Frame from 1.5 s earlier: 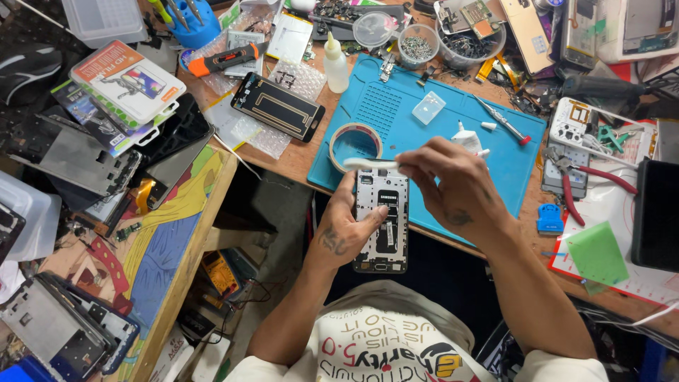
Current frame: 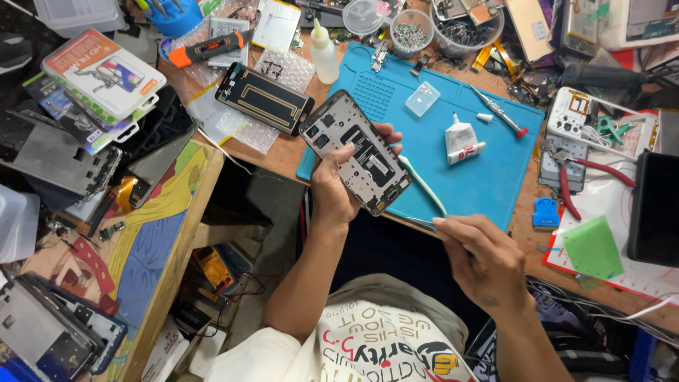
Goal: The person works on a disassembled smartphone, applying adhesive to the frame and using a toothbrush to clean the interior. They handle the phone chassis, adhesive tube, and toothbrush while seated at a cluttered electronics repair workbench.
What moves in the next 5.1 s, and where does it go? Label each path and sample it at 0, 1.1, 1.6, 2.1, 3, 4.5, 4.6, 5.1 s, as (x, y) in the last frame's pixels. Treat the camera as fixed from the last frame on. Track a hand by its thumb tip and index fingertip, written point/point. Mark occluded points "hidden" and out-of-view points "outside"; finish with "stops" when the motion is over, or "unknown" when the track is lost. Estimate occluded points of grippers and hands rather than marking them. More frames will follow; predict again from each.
Samsung phone chassis: (355, 153) (362, 161) (369, 165) (362, 161) (341, 155) (341, 161) (351, 169) (357, 173)
metal tweezers: (426, 223) (401, 213) (396, 216) (390, 219) (367, 221) (369, 222) (362, 213) (361, 209)
left hand: (350, 151)/(380, 127) (310, 125)/(383, 136) (318, 124)/(390, 135) (310, 124)/(382, 136) (277, 131)/(357, 129) (280, 153)/(350, 118) (289, 156)/(360, 123) (299, 161)/(366, 129)
right hand: (445, 231)/(444, 220) (422, 218)/(401, 208) (421, 224)/(400, 213) (412, 222)/(395, 213) (390, 232)/(378, 219) (391, 238)/(381, 223) (387, 230)/(377, 214) (383, 225)/(375, 212)

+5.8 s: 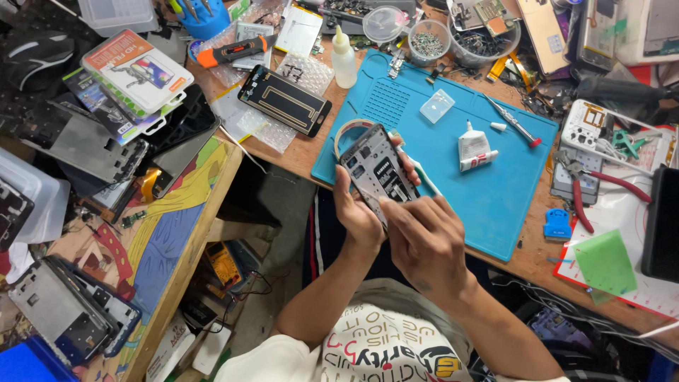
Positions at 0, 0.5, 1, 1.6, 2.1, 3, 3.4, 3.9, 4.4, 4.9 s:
Samsung phone chassis: (380, 175) (375, 175) (371, 167) (387, 173) (388, 182) (380, 180) (378, 179) (364, 171) (367, 171) (328, 171)
metal tweezers: (372, 196) (382, 216) (391, 229) (376, 187) (384, 174) (379, 174) (371, 193) (380, 236) (384, 235) (495, 203)
left hand: (331, 164)/(396, 142) (324, 157)/(389, 136) (318, 149)/(385, 129) (347, 175)/(408, 153) (349, 177)/(402, 153) (350, 177)/(392, 155) (333, 159)/(394, 146) (309, 138)/(384, 129) (317, 133)/(391, 129) (278, 153)/(342, 130)
right hand: (392, 217)/(385, 200) (398, 230)/(393, 217) (407, 243)/(403, 231) (388, 207)/(387, 189) (398, 191)/(396, 176) (394, 195)/(390, 177) (391, 211)/(383, 195) (402, 248)/(389, 237) (406, 244)/(394, 235) (499, 207)/(501, 197)

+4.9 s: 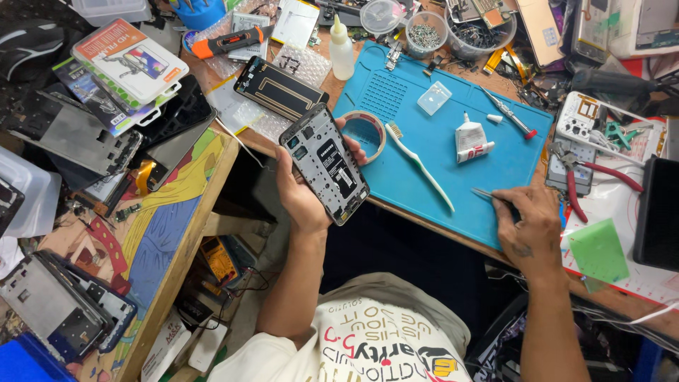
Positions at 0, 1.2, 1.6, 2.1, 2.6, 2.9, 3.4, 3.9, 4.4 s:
Samsung phone chassis: (325, 164) (313, 142) (306, 145) (310, 147) (310, 146) (315, 147) (314, 147) (343, 159) (335, 155)
white and green toothbrush: (420, 167) (363, 225) (377, 210) (378, 216) (367, 238) (359, 218) (375, 218) (335, 202) (372, 233)
left hand: (273, 146)/(338, 123) (248, 139)/(311, 97) (240, 143)/(300, 94) (242, 141)/(313, 97) (241, 140)/(310, 95) (249, 142)/(319, 98) (247, 140)/(322, 99) (285, 150)/(354, 116) (278, 145)/(343, 112)
right hand: (495, 201)/(497, 190) (406, 230)/(400, 221) (410, 223)/(407, 214) (408, 228)/(407, 218) (403, 241)/(400, 236) (401, 225)/(401, 218) (409, 227)/(404, 223) (377, 216)/(377, 213) (405, 240)/(406, 241)

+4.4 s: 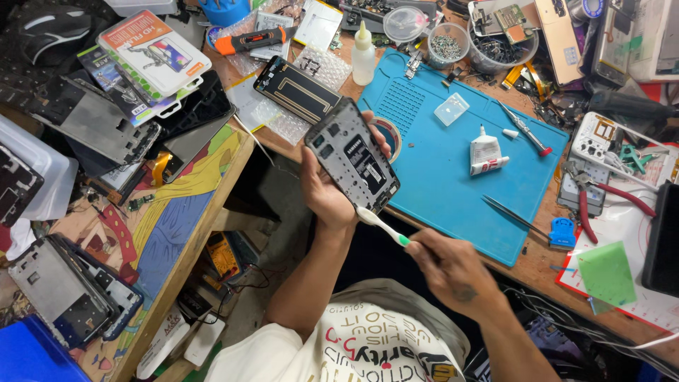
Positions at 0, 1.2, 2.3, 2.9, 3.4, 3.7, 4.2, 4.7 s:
Samsung phone chassis: (352, 157) (386, 216) (377, 204) (379, 205) (372, 202) (380, 208) (363, 188) (340, 172)
white and green toothbrush: (397, 236) (430, 131) (462, 126) (466, 142) (440, 192) (438, 175) (440, 178) (409, 212)
left hand: (297, 144)/(362, 115) (351, 164)/(416, 179) (333, 162)/(403, 166) (333, 161)/(401, 163) (329, 163)/(394, 160) (335, 167)/(399, 164) (311, 159)/(376, 147) (289, 157)/(338, 128)
right hand: (414, 246)/(415, 246) (448, 127)/(458, 114) (473, 127)/(486, 124) (482, 143)/(492, 142) (455, 200)/(468, 200) (454, 187)/(462, 191) (454, 198)/(454, 184) (423, 231)/(421, 221)

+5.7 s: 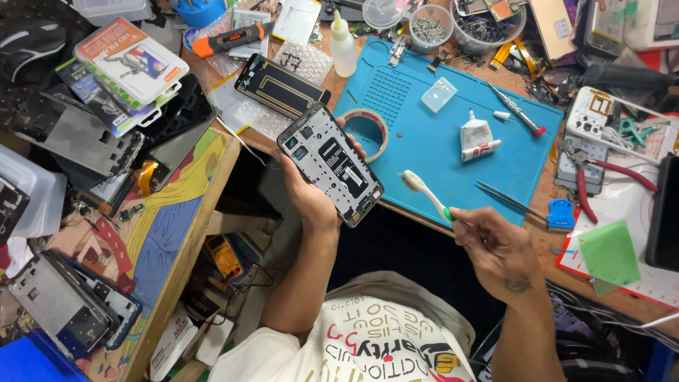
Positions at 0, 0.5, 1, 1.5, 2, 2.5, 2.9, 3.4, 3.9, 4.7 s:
Samsung phone chassis: (330, 164) (330, 166) (318, 163) (390, 196) (408, 190) (404, 214) (408, 221) (408, 225) stops
white and green toothbrush: (440, 207) (386, 234) (402, 248) (554, 202) (559, 208) stops
white adhesive tube: (477, 139) (477, 139) (477, 139) (477, 139) (477, 139) (471, 179) (456, 179) stops
left hand: (273, 153)/(322, 118) (267, 162)/(321, 119) (253, 161)/(313, 119) (352, 183)/(388, 156) (362, 167)/(408, 148) (364, 182)/(409, 168) (366, 191)/(417, 185) (369, 195)/(416, 191) stops
right hand: (455, 231)/(450, 216) (398, 254)/(395, 240) (424, 265)/(417, 247) (548, 212)/(565, 208) (481, 147)/(502, 136) (455, 193)/(478, 174) (442, 194)/(461, 176) stops

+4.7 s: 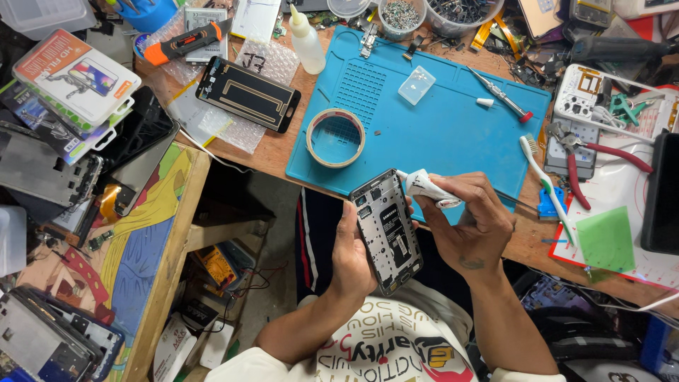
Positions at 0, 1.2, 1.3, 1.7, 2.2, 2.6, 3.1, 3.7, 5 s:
Samsung phone chassis: (386, 231) (385, 226) (385, 225) (385, 221) (383, 220) (383, 218) (379, 216) (375, 213) (362, 204)
white adhesive tube: (429, 188) (418, 192) (418, 192) (418, 193) (418, 195) (420, 200) (421, 206) (421, 213) (420, 220)
left hand: (342, 205)/(395, 195) (344, 208)/(390, 199) (346, 208)/(389, 197) (346, 206)/(384, 192) (345, 201)/(383, 177) (344, 201)/(381, 175) (339, 199)/(378, 174) (328, 196)/(372, 165) (311, 190)/(355, 153)
right hand: (419, 197)/(435, 178) (407, 197)/(426, 182) (406, 197)/(425, 182) (406, 197)/(425, 184) (408, 201)/(426, 188) (410, 204)/(426, 191) (410, 211)/(425, 196) (410, 215)/(425, 203) (409, 223)/(424, 211)

